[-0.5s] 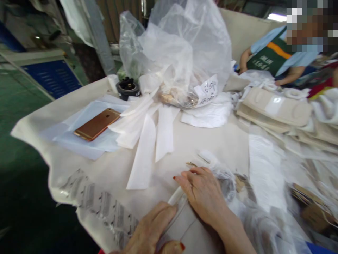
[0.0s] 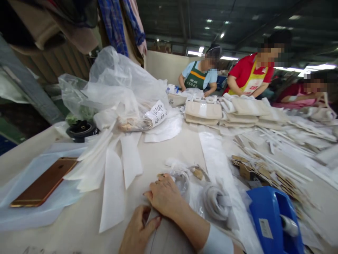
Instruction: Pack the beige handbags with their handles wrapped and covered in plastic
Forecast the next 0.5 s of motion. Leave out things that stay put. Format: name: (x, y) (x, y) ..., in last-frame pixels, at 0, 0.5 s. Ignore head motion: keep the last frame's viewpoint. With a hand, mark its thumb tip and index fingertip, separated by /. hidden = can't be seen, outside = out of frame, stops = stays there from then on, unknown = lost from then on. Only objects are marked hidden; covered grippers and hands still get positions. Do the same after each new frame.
beige handbag with wrapped handles: (169, 233) outside
left hand: (156, 215)/(152, 212) (164, 219)/(154, 219)
right hand: (144, 194)/(151, 191) outside/(247, 248)

